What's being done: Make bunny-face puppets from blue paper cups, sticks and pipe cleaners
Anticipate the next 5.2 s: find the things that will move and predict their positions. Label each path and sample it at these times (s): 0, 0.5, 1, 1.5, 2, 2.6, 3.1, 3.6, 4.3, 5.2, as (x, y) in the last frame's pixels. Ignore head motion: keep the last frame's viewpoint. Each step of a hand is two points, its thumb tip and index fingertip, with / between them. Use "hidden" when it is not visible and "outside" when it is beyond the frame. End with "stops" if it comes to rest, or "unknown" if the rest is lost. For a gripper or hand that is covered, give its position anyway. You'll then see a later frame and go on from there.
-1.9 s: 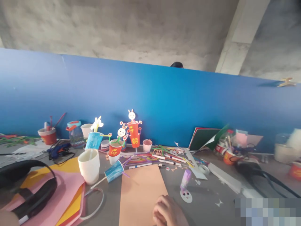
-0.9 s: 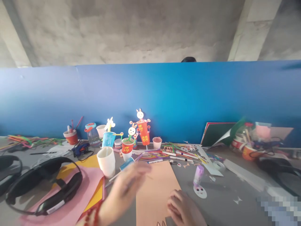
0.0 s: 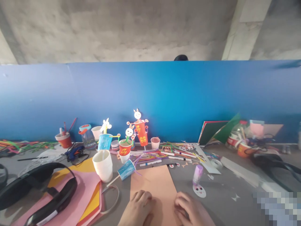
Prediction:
peach paper sheet: (155, 195) (158, 199) (159, 199) (161, 203) (159, 207) (160, 205) (161, 192) (160, 188) stops
white marker with red end: (168, 154) (168, 154) (166, 153) (160, 170) (173, 189) (190, 211) (186, 203) (181, 205) (178, 208) (178, 210)
red marker cap: hidden hidden hidden (152, 168) (159, 199) (150, 216) (153, 199) (149, 198) (151, 201) (151, 201)
left hand: (148, 216)/(157, 206) (149, 221)/(158, 211) (149, 217)/(157, 210) (149, 201)/(152, 185) (162, 201)/(158, 213) (152, 219)/(157, 214) (155, 202)/(163, 193) (152, 205)/(162, 205) (154, 210)/(164, 210) (155, 211)/(164, 210)
right hand: (183, 210)/(178, 213) (175, 185)/(172, 188) (166, 154)/(167, 150) (168, 167)/(166, 170) (159, 190)/(165, 200) (177, 193)/(173, 192) (173, 197)/(172, 201) (168, 204)/(172, 212) (169, 209)/(173, 215) (169, 210)/(173, 216)

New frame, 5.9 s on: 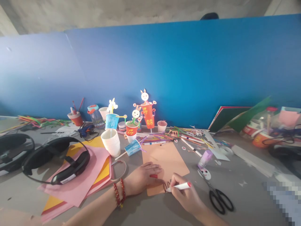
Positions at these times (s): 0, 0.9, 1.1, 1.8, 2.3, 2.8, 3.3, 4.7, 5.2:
right hand: (172, 187)/(175, 191) (170, 184)/(174, 189) (171, 185)/(174, 190) (171, 183)/(175, 189) (171, 184)/(175, 189) (171, 183)/(175, 189) (171, 183)/(175, 189) (171, 183)/(175, 189) (173, 180)/(177, 188)

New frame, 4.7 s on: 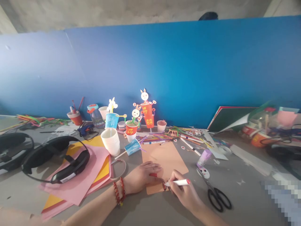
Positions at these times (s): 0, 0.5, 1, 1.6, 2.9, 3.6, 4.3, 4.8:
right hand: (170, 182)/(174, 188) (172, 179)/(176, 186) (176, 180)/(180, 187) (175, 180)/(178, 187) (176, 181)/(180, 188) (175, 179)/(178, 186) (176, 181)/(180, 187) (176, 180)/(180, 188)

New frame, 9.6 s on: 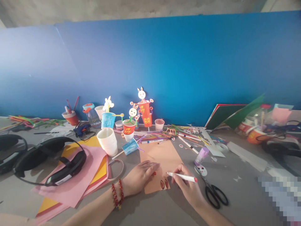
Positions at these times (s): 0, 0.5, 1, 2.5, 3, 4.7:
white marker with red end: (183, 177) (178, 172) (164, 169) (181, 144) (183, 151) (183, 151)
red marker cap: (153, 174) (149, 167) (148, 171) hidden (183, 143) (183, 143)
blue paper cup with stick and purple pipe cleaner: (130, 147) (130, 147) (130, 147) (130, 147) (134, 147) (133, 154)
left hand: (154, 176)/(163, 168) (148, 169)/(152, 170) (148, 169)/(152, 174) (128, 150)/(129, 142) (130, 153)/(133, 143) (132, 157)/(133, 147)
right hand: (173, 173)/(175, 179) (168, 167)/(169, 173) (158, 166)/(159, 174) (182, 155)/(171, 146) (178, 169)/(170, 162) unknown

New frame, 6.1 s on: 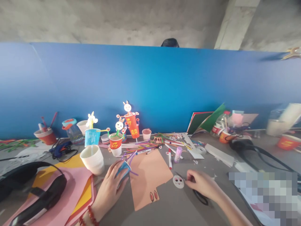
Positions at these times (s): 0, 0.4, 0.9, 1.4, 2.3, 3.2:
round white paper bunny face: (178, 181) (177, 183) (173, 185) (147, 191) (137, 181) (136, 180)
left hand: (124, 177)/(130, 170) (123, 177)/(129, 170) (125, 179)/(131, 172) (148, 187)/(151, 183) (147, 179)/(146, 183) (148, 180)/(149, 180)
right hand: (189, 181)/(190, 183) (181, 189)/(179, 183) (182, 187)/(182, 181) (163, 190)/(164, 181) (161, 200)/(157, 198) (155, 182)/(157, 187)

